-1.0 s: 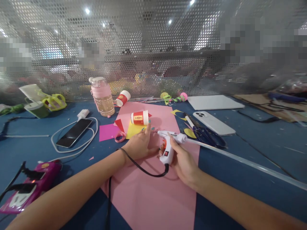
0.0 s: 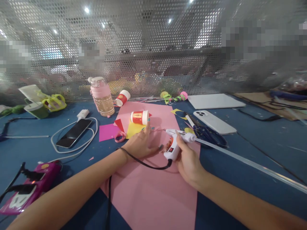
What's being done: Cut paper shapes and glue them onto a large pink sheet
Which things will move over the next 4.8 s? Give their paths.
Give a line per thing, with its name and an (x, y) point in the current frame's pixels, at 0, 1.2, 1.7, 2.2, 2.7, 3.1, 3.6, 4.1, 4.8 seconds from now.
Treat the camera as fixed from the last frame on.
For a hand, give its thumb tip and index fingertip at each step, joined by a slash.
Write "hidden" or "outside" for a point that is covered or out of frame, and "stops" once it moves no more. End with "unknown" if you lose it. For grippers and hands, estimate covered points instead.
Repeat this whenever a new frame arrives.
white hot glue gun: (176, 140) (174, 140) (173, 140) (168, 142) (165, 142) (165, 142) (172, 141) (166, 142) (163, 141)
left hand: (163, 147)/(155, 122) (164, 147)/(154, 120) (163, 147)/(154, 118) (160, 148)/(154, 117) (159, 147)/(153, 116) (161, 145)/(152, 117) (161, 145)/(154, 118) (160, 145)/(153, 116) (159, 145)/(151, 113)
right hand: (175, 131)/(172, 135) (173, 131)/(171, 137) (172, 132)/(170, 137) (167, 134)/(165, 140) (166, 136)/(163, 140) (165, 132)/(163, 140) (171, 133)/(168, 138) (165, 131)/(163, 141) (162, 130)/(161, 140)

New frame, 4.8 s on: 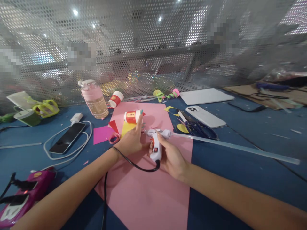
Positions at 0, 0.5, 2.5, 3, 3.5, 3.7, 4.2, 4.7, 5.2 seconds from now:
white hot glue gun: (157, 139) (157, 139) (74, 142) stops
right hand: (154, 130)/(154, 139) (156, 130)/(153, 139) (72, 167)/(82, 160) (154, 139)/(146, 125) (150, 139)/(147, 125) (149, 138)/(145, 124) (149, 137)/(145, 121) (148, 138)/(144, 123) (149, 139)/(144, 127)

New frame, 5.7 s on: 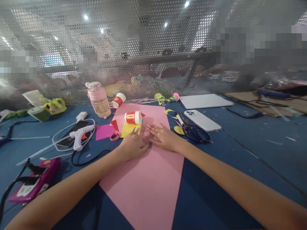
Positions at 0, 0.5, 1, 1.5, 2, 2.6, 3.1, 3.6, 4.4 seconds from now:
left hand: (150, 144)/(147, 122) (150, 145)/(148, 126) (150, 146)/(147, 126) (150, 145)/(147, 129) (149, 145)/(147, 134) (150, 145)/(148, 127) (149, 144)/(143, 126) (150, 143)/(143, 125) (141, 146)/(140, 118)
right hand: (148, 140)/(145, 128) (148, 141)/(145, 128) (148, 141)/(145, 128) (147, 130)/(144, 122) (139, 130)/(143, 126) (160, 107)/(161, 114) (159, 115)/(155, 108) (158, 137)/(150, 122) (157, 137)/(149, 125)

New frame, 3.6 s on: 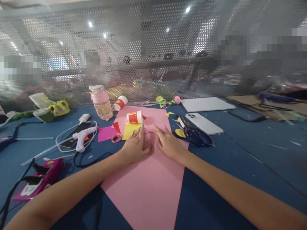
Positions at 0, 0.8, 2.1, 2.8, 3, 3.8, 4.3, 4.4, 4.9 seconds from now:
red and white paper cup: (134, 118) (134, 118) (134, 118) (135, 122) (134, 121) (113, 118) (112, 120) (111, 120) (111, 117)
left hand: (151, 145)/(145, 128) (143, 148)/(142, 120) (115, 129)/(117, 126) (134, 129)/(136, 116) (133, 127)/(132, 113) (115, 115)/(119, 109) (111, 123)/(109, 112) (113, 126)/(114, 114) (101, 133)/(102, 122)
right hand: (159, 139)/(151, 125) (159, 139)/(151, 127) (161, 133)/(158, 127) (156, 137)/(150, 133) (154, 138)/(148, 135) (155, 135)/(150, 133) (172, 126)/(176, 123) (168, 128)/(173, 124) (167, 131)/(170, 128)

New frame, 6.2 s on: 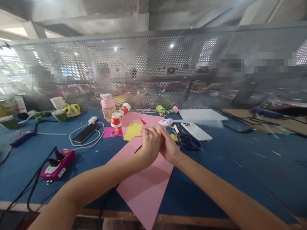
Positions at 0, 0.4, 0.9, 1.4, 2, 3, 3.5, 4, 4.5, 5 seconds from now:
white hot glue gun: (165, 123) (169, 123) (164, 130) (159, 134) (155, 135) (154, 135) (155, 135) (155, 135) (157, 134) (159, 135)
narrow pink paper strip: (146, 135) (146, 135) (146, 135) (143, 134) stops
left hand: (152, 133)/(153, 130) (161, 144)/(160, 137) (139, 147)/(139, 129) (139, 147)/(136, 126) stops
right hand: (160, 125)/(150, 127) (163, 123)/(163, 127) (158, 132)/(157, 132) (152, 135)/(154, 143) (146, 140)/(154, 144) (147, 139)/(153, 143) (147, 139)/(154, 142) (148, 139)/(155, 142) (149, 139)/(155, 142) (151, 139)/(158, 143)

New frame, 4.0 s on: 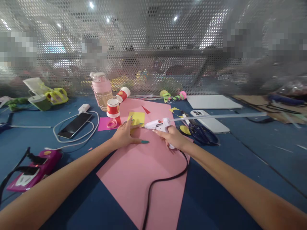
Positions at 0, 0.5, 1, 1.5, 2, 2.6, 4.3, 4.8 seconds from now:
white hot glue gun: (161, 127) (163, 126) (165, 126) (168, 126) (172, 125) (174, 125) (186, 115) (141, 125)
narrow pink paper strip: (142, 127) (143, 127) (144, 127) (145, 126) (146, 126) (146, 126) stops
left hand: (142, 142)/(135, 115) (143, 141)/(136, 116) (143, 142)/(135, 115) (143, 141)/(135, 116) (142, 141)/(135, 116) (142, 141)/(135, 116) (140, 131)/(134, 113) unknown
right hand: (152, 132)/(161, 136) (154, 132)/(161, 135) (156, 132)/(164, 137) (160, 131)/(167, 136) (163, 130)/(171, 138) (166, 130)/(173, 136) (179, 120)/(178, 125) unknown

